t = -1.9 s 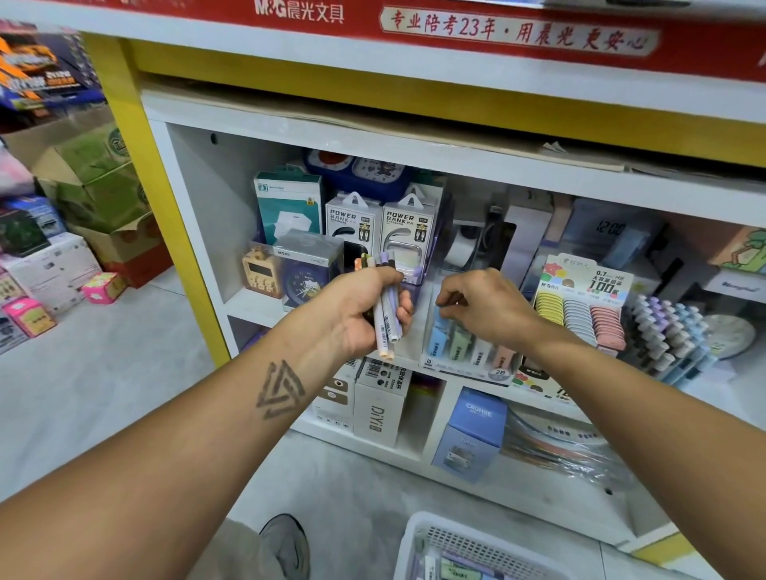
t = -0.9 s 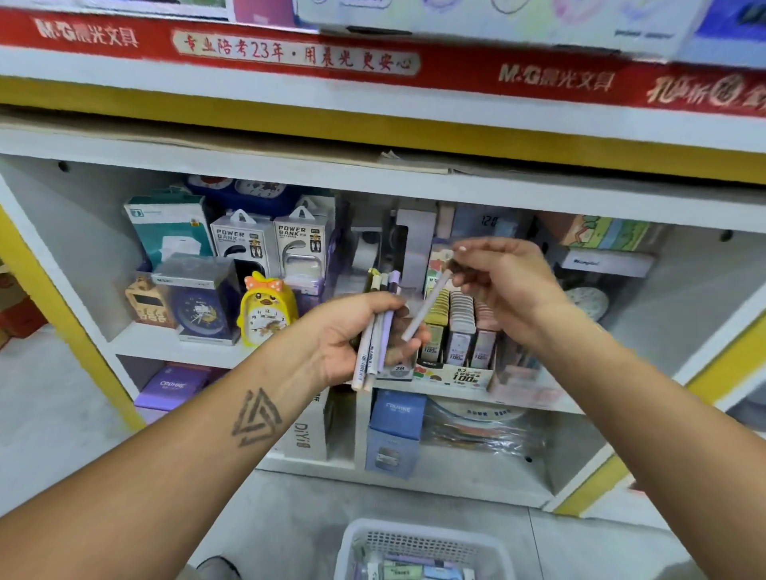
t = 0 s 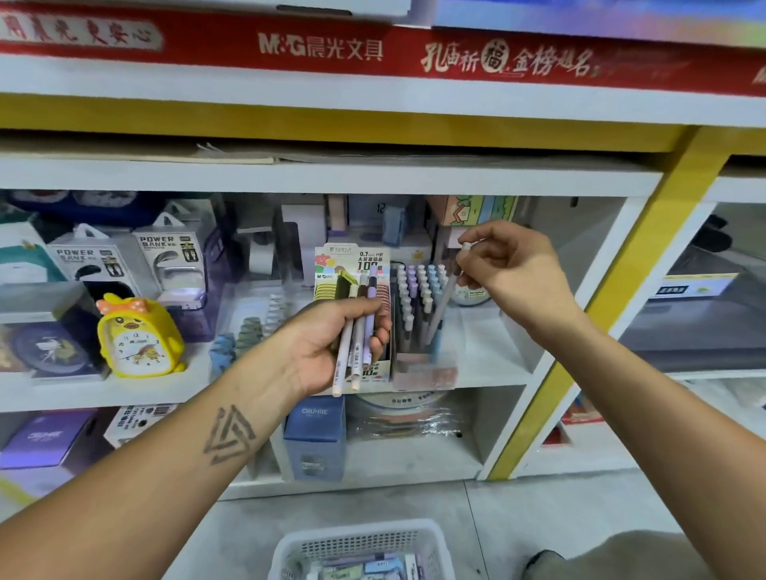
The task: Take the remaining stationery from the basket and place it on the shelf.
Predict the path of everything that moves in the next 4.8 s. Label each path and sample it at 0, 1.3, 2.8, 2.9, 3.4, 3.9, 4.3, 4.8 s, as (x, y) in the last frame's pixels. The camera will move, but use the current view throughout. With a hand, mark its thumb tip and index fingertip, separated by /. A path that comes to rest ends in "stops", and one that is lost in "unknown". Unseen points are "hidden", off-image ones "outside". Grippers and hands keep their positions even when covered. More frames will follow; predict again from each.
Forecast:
bunch of pastel pens: (356, 338) (365, 337) (348, 350) (348, 349) (352, 352) (355, 355) (353, 351) (366, 355)
purple pen: (370, 317) (381, 315) (430, 284) (421, 294) (413, 304) hidden hidden hidden
pale pink pen: hidden hidden hidden hidden hidden (377, 336) (425, 314) (428, 326)
dark lead case with yellow cap: (342, 291) (353, 294) (336, 301) (335, 299) (338, 306) (345, 306) (342, 310) (353, 315)
left hand: (386, 309)/(392, 317) (395, 313)/(399, 317) (373, 325)/(381, 326) (374, 324)/(383, 326) (379, 329)/(386, 330) (388, 334)/(393, 330) (384, 324)/(393, 325) (391, 327)/(399, 327)
right hand: (466, 257)/(464, 246) (458, 285)/(455, 281) (441, 254)/(446, 247) (426, 273)/(434, 268) (418, 300)/(427, 297) (412, 283)/(408, 280) (449, 253)/(443, 244) (431, 298)/(433, 288)

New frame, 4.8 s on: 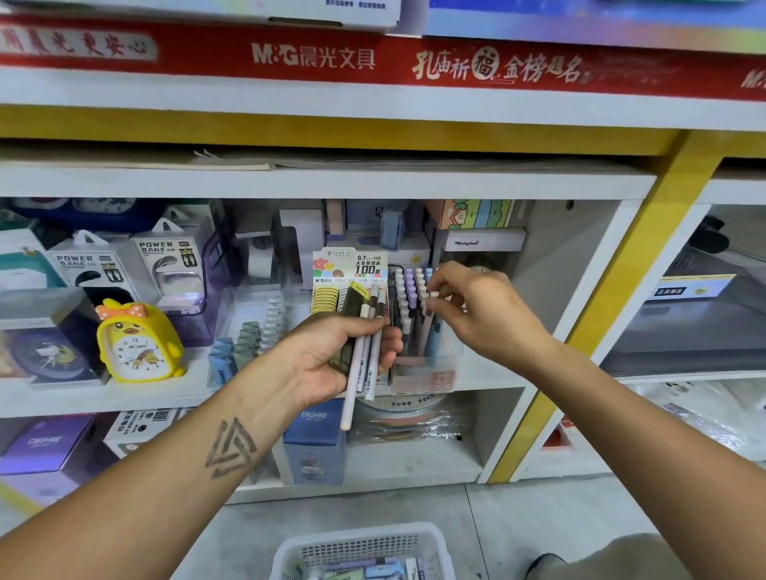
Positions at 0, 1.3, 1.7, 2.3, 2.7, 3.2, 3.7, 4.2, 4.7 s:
grey pen with white cap: hidden (463, 297) (448, 321) hidden hidden hidden hidden hidden hidden
grey pen with white cap: hidden hidden (380, 338) (389, 340) (453, 315) (447, 324) hidden hidden hidden
pale pink pen: (354, 368) (358, 368) (362, 371) (369, 377) (363, 372) (368, 375) (370, 373) (396, 325) (430, 329)
dark lead case with yellow cap: (351, 318) (351, 323) (355, 327) (363, 326) (354, 321) (357, 327) (362, 324) (359, 317) (384, 328)
left hand: (388, 330)/(396, 330) (387, 322)/(398, 324) (396, 330)/(403, 334) (402, 334)/(410, 331) (389, 326)/(398, 326) (384, 325)/(395, 327) (395, 323)/(401, 323) (384, 317)/(390, 315) (414, 361)/(387, 352)
right hand: (428, 301)/(430, 291) (475, 257)/(468, 250) (451, 292)/(449, 289) (437, 278)/(434, 276) (459, 260)/(452, 255) (453, 300)/(458, 295) (442, 294)/(441, 297) (433, 271)/(430, 276) (436, 300)/(436, 304)

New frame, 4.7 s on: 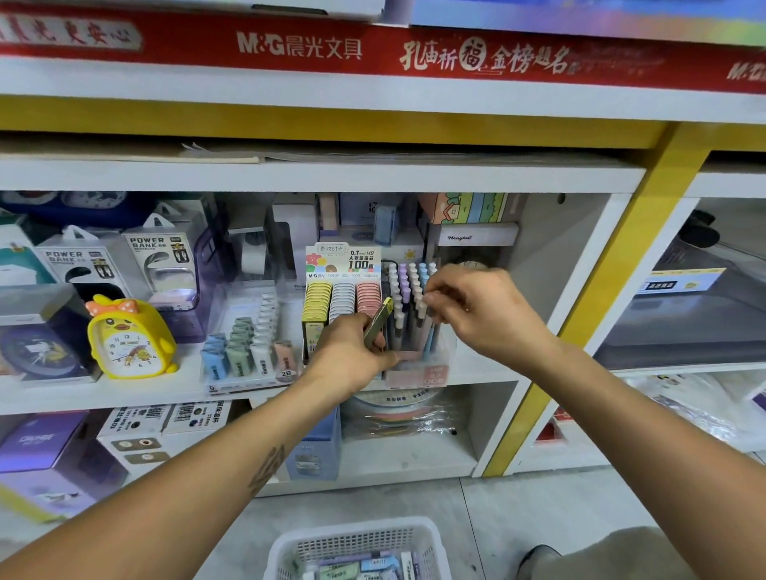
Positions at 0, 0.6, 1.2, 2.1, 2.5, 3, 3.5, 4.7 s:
dark lead case with yellow cap: (378, 323) (378, 324) (351, 329) (327, 336) (322, 325) stops
left hand: (407, 355)/(380, 346) (399, 353)/(383, 344) (343, 325)/(362, 323) (265, 346)/(294, 308) (294, 444)/(311, 437) outside outside outside
right hand: (429, 294)/(428, 298) (417, 317)/(416, 319) (357, 288)/(360, 283) (330, 313)/(319, 308) (351, 426)/(335, 430) outside outside/(415, 561) outside

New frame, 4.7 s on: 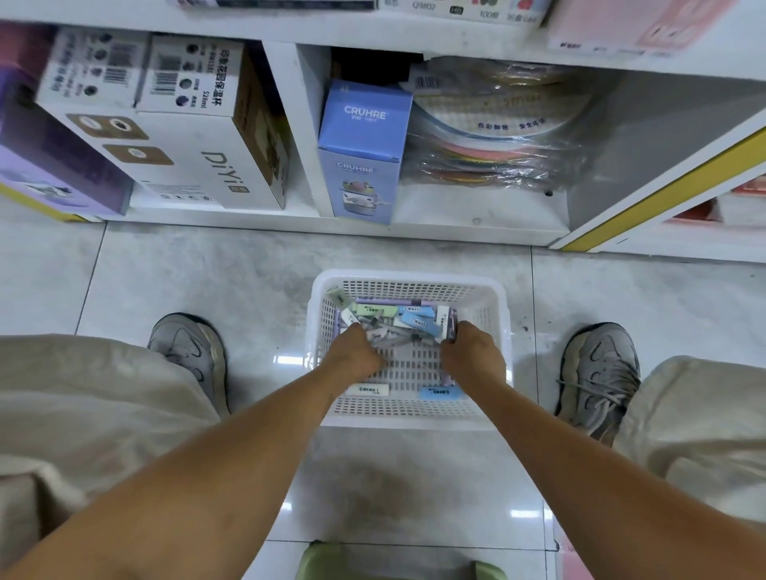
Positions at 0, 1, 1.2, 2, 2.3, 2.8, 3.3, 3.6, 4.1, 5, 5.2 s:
bunch of pens and lead cases: hidden (392, 348) (394, 340) (402, 358) (401, 344) (397, 351) (401, 335) (415, 328) (466, 226) outside outside
dark lead case with pale blue label: hidden hidden hidden (419, 333) (410, 359) (425, 344) (452, 325) (463, 323) (607, 193) hidden outside
small white lead case: hidden hidden hidden hidden hidden hidden (420, 346) (434, 337) (490, 264) outside outside
grey pen with white cap: hidden hidden hidden (396, 322) (404, 321) (396, 313) (404, 300) (414, 275) (501, 111) hidden hidden
left hand: (382, 360)/(373, 345) (398, 355)/(395, 354) (391, 350)/(390, 353) (405, 347)/(399, 347) (415, 328)/(405, 345) (422, 332)/(410, 347) (420, 320)/(408, 323) (435, 309)/(422, 316) (536, 224)/(512, 214) unknown
right hand: (451, 337)/(449, 342) (411, 324)/(415, 328) (426, 320)/(431, 330) (422, 344)/(420, 329) (410, 357)/(395, 351) (423, 336)/(415, 340) (445, 304)/(455, 320) (458, 307)/(464, 333) (600, 198)/(570, 175) unknown

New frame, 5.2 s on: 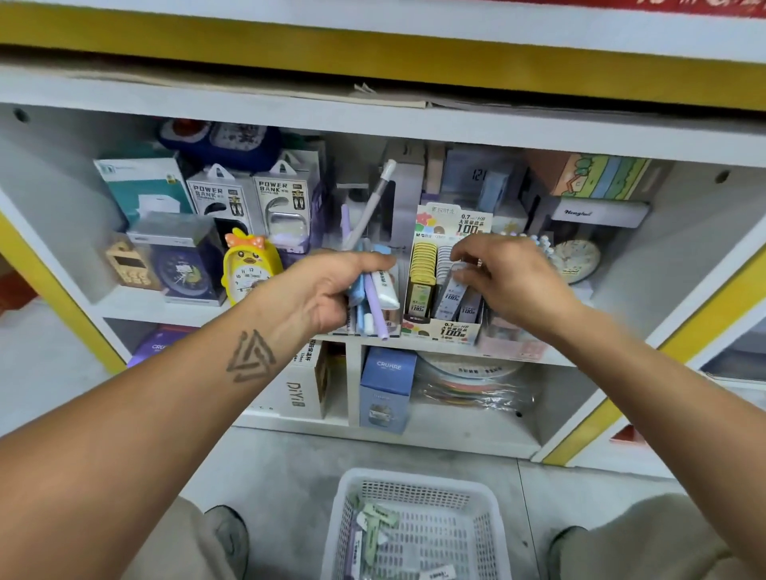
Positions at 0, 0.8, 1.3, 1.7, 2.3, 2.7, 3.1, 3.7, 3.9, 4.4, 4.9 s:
bunch of pens and lead cases: (369, 287) (364, 278) (300, 279) (287, 286) (287, 294) (295, 294) (300, 294) (260, 289) (252, 290) (257, 296) (254, 296)
small white lead case: (384, 289) (404, 269) (389, 270) (389, 262) (376, 276) hidden hidden hidden hidden hidden hidden
small blue lead case: hidden (373, 240) (301, 249) (280, 255) (280, 265) (284, 261) (320, 259) (275, 265) (275, 251) (310, 238) (306, 269)
grey pen with white cap: (370, 207) (368, 196) (302, 202) (288, 208) (295, 216) (302, 211) (310, 209) (247, 194) (242, 195) (251, 203) (251, 204)
left hand: (397, 266)/(390, 265) (399, 248)/(394, 253) (331, 261)/(327, 262) (315, 268)/(314, 269) (322, 276)/(318, 281) (330, 271)/(329, 276) (336, 268)/(337, 275) (288, 267)/(295, 271) (278, 276)/(275, 270) stops
right hand: (455, 272)/(458, 261) (412, 282)/(398, 262) (413, 253)/(400, 248) (405, 237)/(396, 237) (391, 278)/(379, 276) (375, 268)/(371, 273) (338, 241)/(342, 243) (311, 280)/(302, 265) (325, 258)/(323, 249) (345, 224)/(338, 226) (336, 260)/(332, 259)

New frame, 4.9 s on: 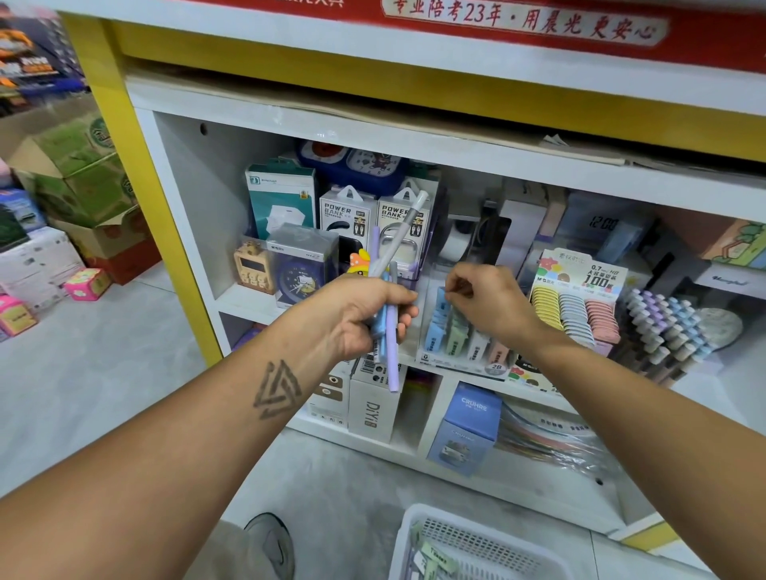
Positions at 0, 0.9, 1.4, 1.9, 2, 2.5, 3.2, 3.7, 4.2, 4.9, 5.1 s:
bunch of pens and lead cases: (387, 323) (392, 325) (449, 339) (518, 355) (525, 336) (574, 338) (608, 350) (609, 350) (596, 324) (525, 305) (494, 302)
grey pen with white cap: (400, 234) (408, 243) (492, 267) (582, 265) (628, 291) (727, 342) (722, 375) hidden hidden hidden hidden
small blue lead case: hidden hidden hidden hidden hidden hidden (627, 367) (632, 368) (630, 339) (575, 307) (515, 315)
left hand: (413, 305)/(412, 305) (423, 313)/(422, 312) (484, 340)/(480, 334) (557, 347)/(557, 344) (562, 336)/(562, 336) (613, 330)/(610, 327) (638, 337)/(636, 333) (644, 337)/(636, 332) (624, 310)/(639, 309) (558, 305)/(554, 298) (525, 307)/(518, 298)
right hand: (453, 294)/(449, 293) (453, 295)/(436, 294) (518, 251)/(507, 233) (652, 236)/(651, 233) (693, 246)/(693, 243) outside (736, 351)/(748, 350) (719, 362)/(717, 368) (648, 356)/(649, 334) (582, 317)/(575, 268) (537, 305)/(529, 290)

